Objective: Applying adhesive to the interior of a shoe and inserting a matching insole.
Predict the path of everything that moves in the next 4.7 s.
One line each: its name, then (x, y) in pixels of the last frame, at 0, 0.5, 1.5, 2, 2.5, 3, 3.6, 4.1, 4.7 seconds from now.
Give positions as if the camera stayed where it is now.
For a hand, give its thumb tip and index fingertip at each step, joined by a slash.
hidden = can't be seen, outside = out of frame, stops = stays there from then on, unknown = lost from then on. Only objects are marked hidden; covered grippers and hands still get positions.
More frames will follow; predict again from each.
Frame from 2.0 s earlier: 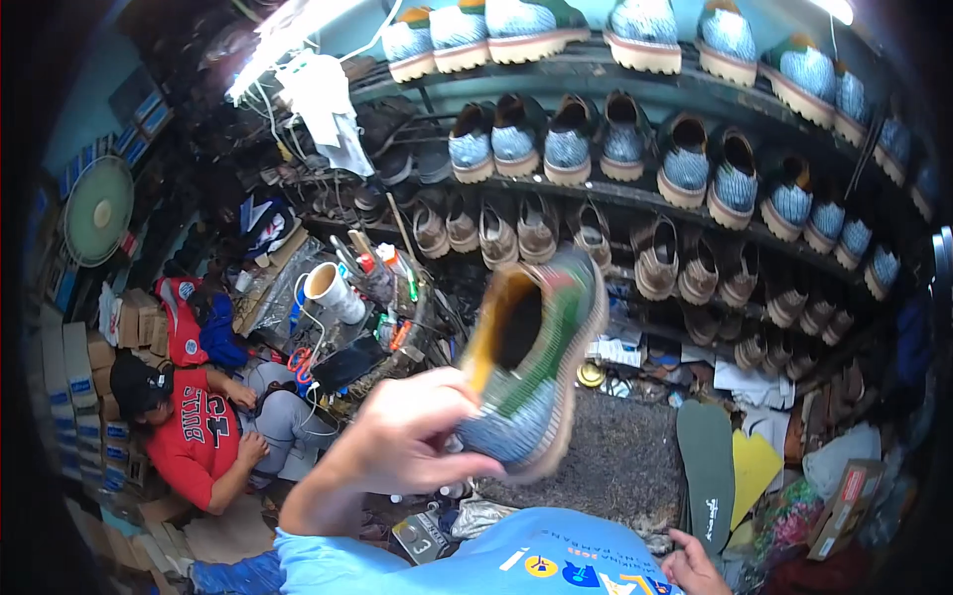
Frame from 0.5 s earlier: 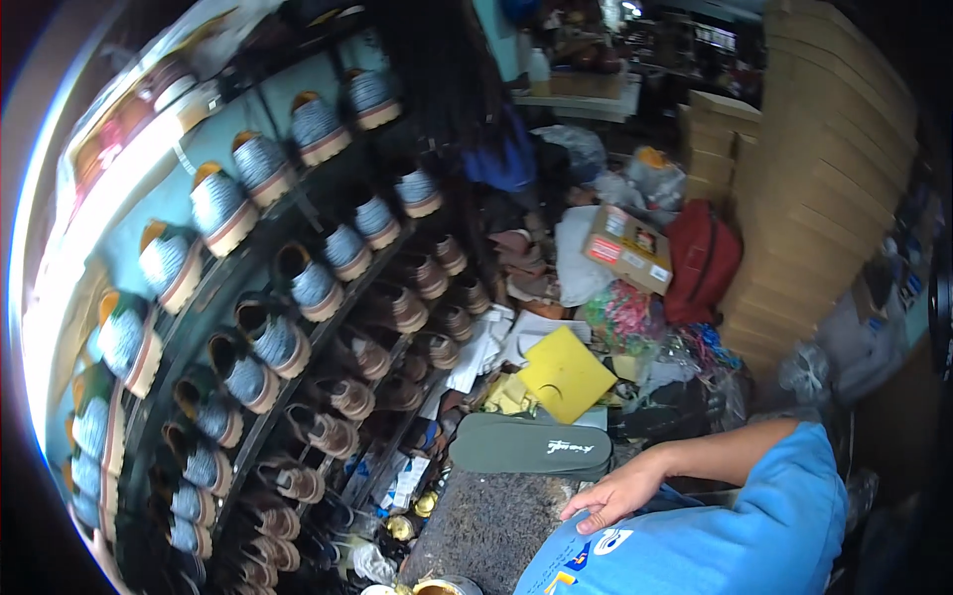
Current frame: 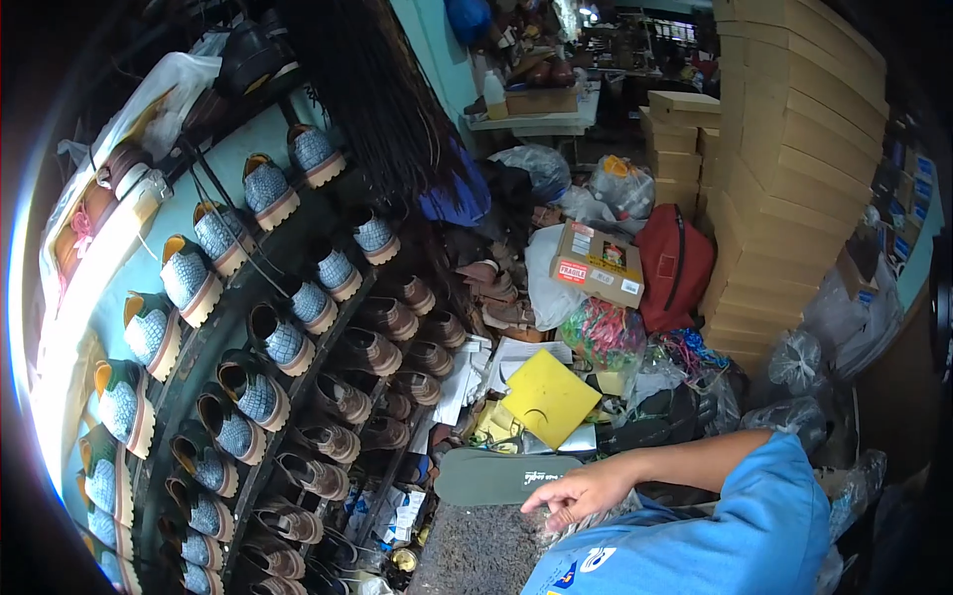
right hand: (546, 532)/(525, 516) (477, 558)/(445, 543) (547, 580)/(526, 575) (542, 575)/(516, 561) (540, 578)/(516, 557) (546, 578)/(530, 561) (547, 575)/(518, 556) (542, 570)/(498, 542) (539, 575)/(502, 543)

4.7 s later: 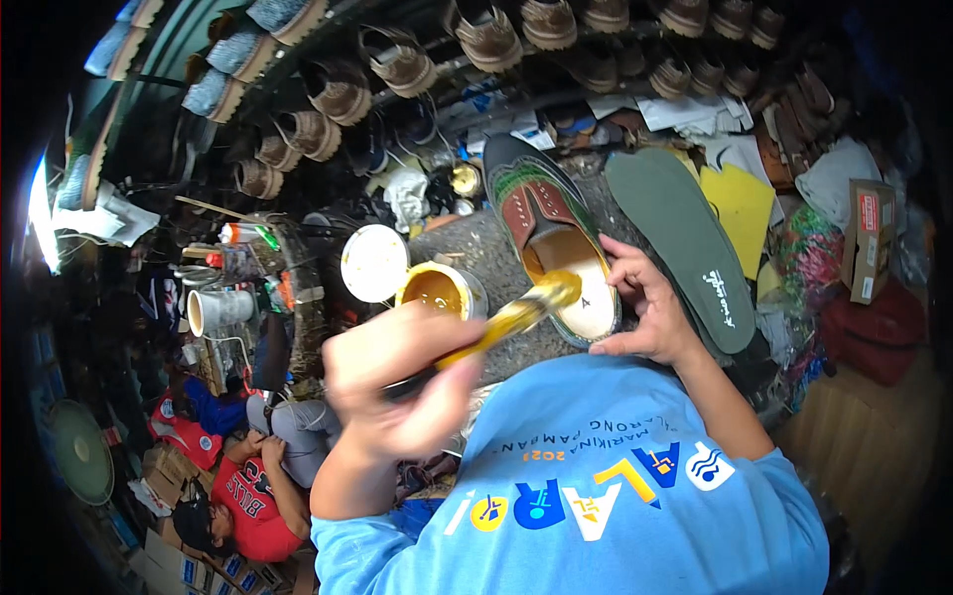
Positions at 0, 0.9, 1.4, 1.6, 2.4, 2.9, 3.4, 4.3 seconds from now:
yellow glue brush: (494, 327) (563, 279) (557, 278) (557, 264) (572, 301) (573, 298) (565, 293) (551, 286)
left hand: (456, 360)/(454, 328) (564, 272)/(560, 267) (554, 287)/(545, 298) (554, 277)/(556, 275) (566, 313)/(571, 304) (549, 310)/(575, 294) (546, 318)/(583, 312) (537, 350)/(560, 321)
right hand: (593, 349)/(607, 281) (598, 360)/(614, 280) (596, 360)/(611, 283) (596, 361)/(612, 281) (609, 372)/(625, 282) (602, 371)/(620, 291) (593, 368)/(608, 296) (566, 239)/(554, 206)

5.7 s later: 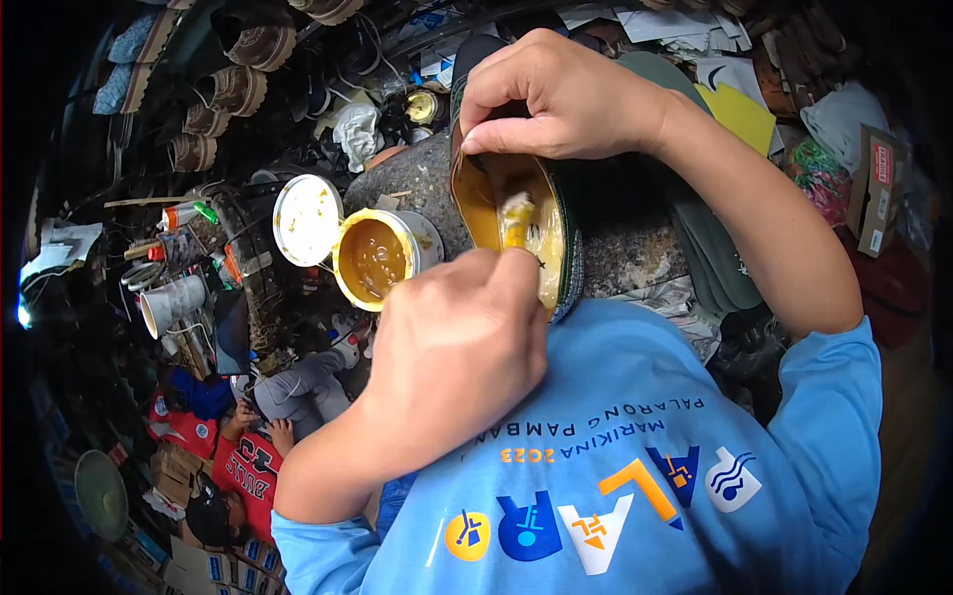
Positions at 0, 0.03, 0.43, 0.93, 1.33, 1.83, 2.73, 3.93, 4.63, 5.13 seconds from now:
green, brown and black brogue shoe: (514, 190) (513, 194) (396, 228) (377, 263) (419, 231) (545, 168) (546, 192) (543, 186) (488, 170) (522, 173)
yellow glue brush: (514, 235) (516, 229) (523, 193) (528, 205) hidden hidden (523, 191) (513, 213) (522, 244) (529, 265)
left hand: (515, 264)/(506, 256) (523, 280)/(514, 273) (540, 251)/(527, 252) (509, 267)/(506, 264) (530, 235)/(522, 228) (510, 198)/(505, 187) (517, 252)/(510, 238) (513, 260)/(500, 255) (539, 200)/(513, 190) (479, 235)/(511, 215)
right hand: (473, 145)/(478, 133) (477, 146)/(485, 134) (511, 132)/(514, 124) (530, 125)/(533, 120) (520, 123)/(521, 117) (488, 140)/(486, 132) (481, 138)/(485, 128) (471, 152)/(476, 142) (505, 150)/(500, 136) (509, 153)/(501, 145)

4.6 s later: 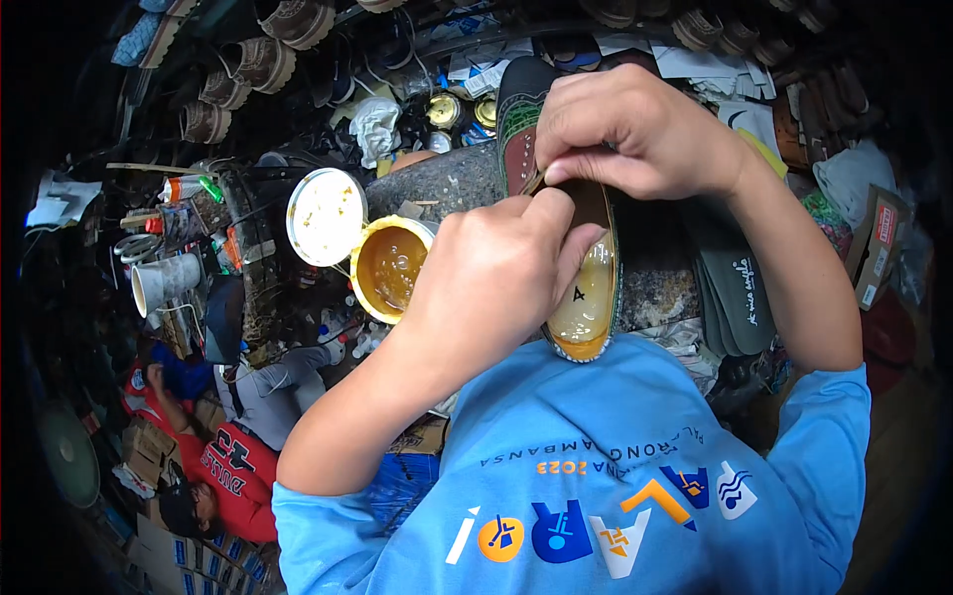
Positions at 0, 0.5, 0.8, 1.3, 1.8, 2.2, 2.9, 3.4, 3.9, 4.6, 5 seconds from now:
green, brown and black brogue shoe: (566, 208) (595, 200) (615, 210) (717, 284) (734, 329) (748, 376) (752, 445) (752, 445) (752, 445) (752, 445) (589, 222)
yellow glue brush: (536, 279) (546, 302) (551, 315) (418, 271) hidden hidden hidden hidden hidden (374, 251) (374, 251)
dark green insole with white logo: (730, 245) (730, 245) (730, 245) (730, 245) (730, 245) (730, 245) (729, 225) (738, 233) (857, 195) (875, 351) (485, 191)
left hand: (583, 235)/(560, 221) (522, 262)/(558, 247) (519, 330)/(539, 320) (370, 368)/(361, 338) (591, 246)/(633, 223) (722, 312)/(759, 314) (654, 274)/(699, 275) (479, 243)/(516, 229) (605, 185)/(796, 188) (448, 235)/(516, 142) (405, 227)/(447, 178)
right hand: (558, 180)/(556, 165) (561, 184)/(555, 174) (550, 190)/(551, 178) (515, 187)/(521, 174) (509, 155)/(514, 142) (528, 215)/(555, 140) (665, 258)/(699, 213) (689, 272)/(709, 232) (772, 260)/(787, 234) (657, 318)/(712, 308) (600, 361)/(631, 300)

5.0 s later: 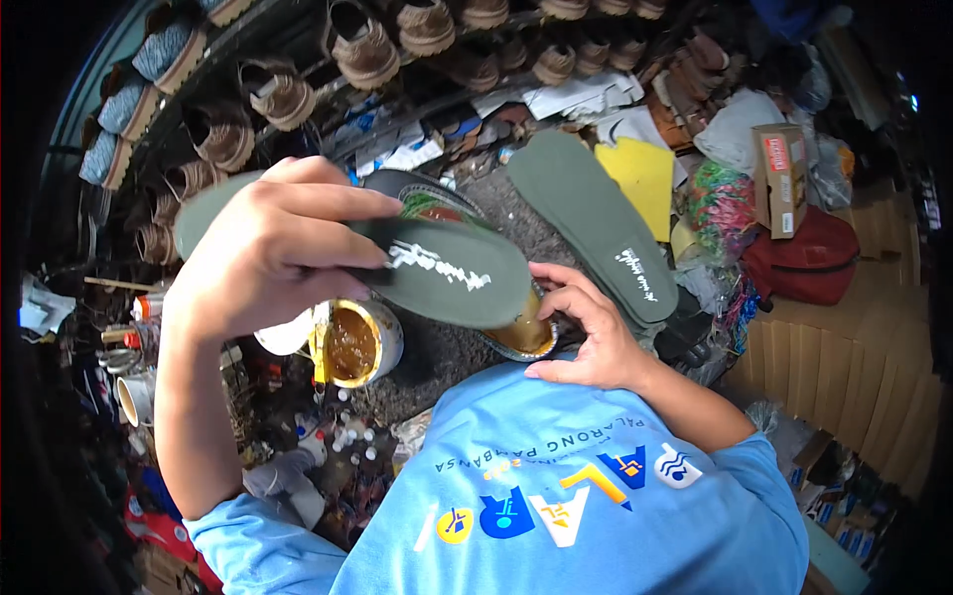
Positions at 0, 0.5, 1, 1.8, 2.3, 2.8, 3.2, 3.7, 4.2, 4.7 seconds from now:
green, brown and black brogue shoe: (469, 260) (471, 229) (461, 224) (469, 226) (453, 229) (461, 230) (458, 233) (462, 229) (461, 233) (468, 237)
dark green insole with white logo: (365, 250) (362, 228) (386, 245) (418, 221) (449, 269) (469, 296) (467, 293) (468, 267) stops
left hand: (340, 298)/(359, 256) (457, 349)/(457, 334) (477, 348)/(472, 336) (318, 183)/(379, 111) (358, 255)/(437, 241) (418, 400)/(467, 347) (419, 383)/(428, 363) (437, 288)/(473, 227) (412, 266)/(421, 228) (417, 250)/(440, 220)
right hand: (533, 373)/(539, 314) (535, 380)/(557, 328) (536, 364)/(546, 326) (488, 354)/(472, 325) (479, 352)/(455, 319) (472, 352)/(467, 344) (474, 363)/(457, 333) (468, 358)/(455, 336) (464, 363)/(461, 349) (463, 360)/(452, 346)

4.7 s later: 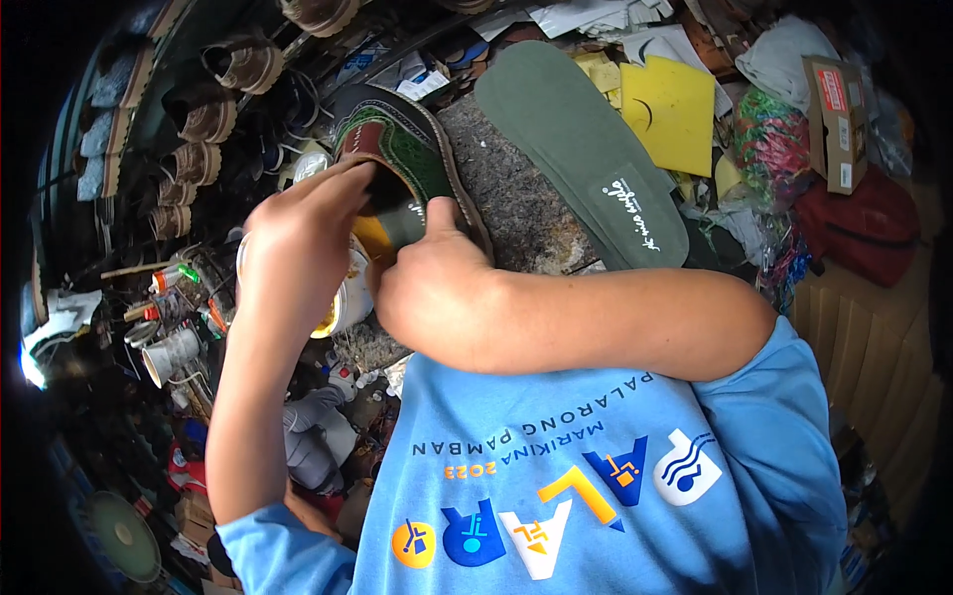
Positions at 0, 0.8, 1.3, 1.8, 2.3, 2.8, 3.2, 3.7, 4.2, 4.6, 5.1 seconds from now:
dark green insole with white logo: (399, 220) hidden hidden hidden hidden hidden hidden hidden (416, 220) (428, 223) (449, 242)
left hand: (347, 201)/(370, 165) (418, 208)/(412, 207) (428, 214)/(418, 211) (425, 161)/(410, 147) (427, 157)/(412, 136) (421, 140)/(408, 123) (415, 136)/(404, 122) (429, 164)/(421, 149) (357, 273)/(376, 228) (415, 270)/(412, 265) (416, 308)/(425, 286)
right hand: (427, 311)/(421, 294) (425, 299)/(423, 290) (432, 295)/(437, 290) (425, 288)/(421, 278) (425, 295)/(427, 287) (414, 293)/(415, 284) (421, 293)/(427, 294) (414, 286)/(416, 277) (441, 280)/(436, 271) (473, 248)/(480, 242) (491, 292)/(499, 285)

